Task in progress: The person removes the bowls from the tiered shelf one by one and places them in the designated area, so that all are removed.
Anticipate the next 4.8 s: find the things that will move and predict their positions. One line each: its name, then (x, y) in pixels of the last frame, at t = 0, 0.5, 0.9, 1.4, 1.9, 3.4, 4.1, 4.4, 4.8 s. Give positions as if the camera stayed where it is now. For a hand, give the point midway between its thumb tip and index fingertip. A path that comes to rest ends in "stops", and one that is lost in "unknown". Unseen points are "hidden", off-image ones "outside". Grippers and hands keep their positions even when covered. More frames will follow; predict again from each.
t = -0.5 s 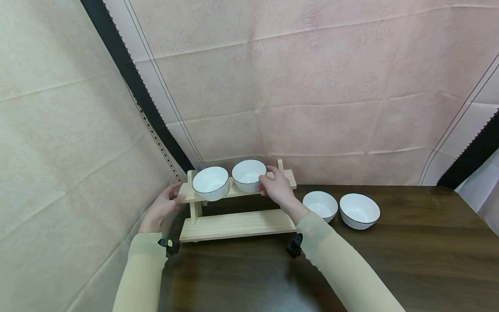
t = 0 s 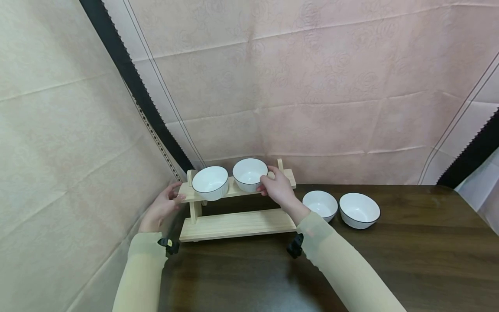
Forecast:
white bowl with dark rim: (250, 174) (251, 174) (255, 173) (262, 175) (276, 176) (333, 189) (362, 197) (376, 199) (393, 203)
right hand: (263, 171) (264, 172) (268, 174) (275, 178) (289, 181) (346, 194) (376, 201) (389, 204) (406, 208)

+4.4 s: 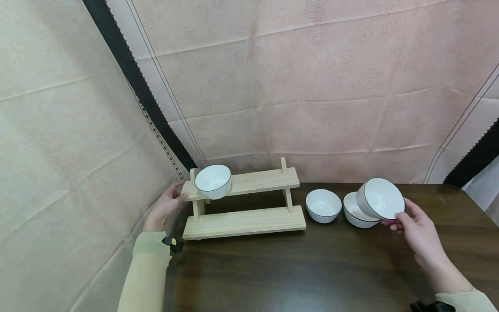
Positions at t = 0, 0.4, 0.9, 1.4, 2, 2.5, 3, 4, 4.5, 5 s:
white bowl with dark rim: (380, 198) (398, 202) (412, 207) (417, 210) (412, 211) (410, 212) stops
right hand: (394, 203) (412, 208) (425, 214) (431, 218) (435, 215) (431, 212) (430, 212) (428, 211) (429, 211) (435, 203)

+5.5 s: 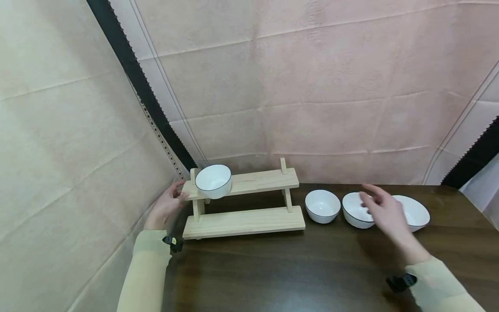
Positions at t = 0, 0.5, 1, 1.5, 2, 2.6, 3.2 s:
right hand: (360, 189) (282, 190) (244, 181) (230, 174) (225, 175) (227, 179) (234, 183)

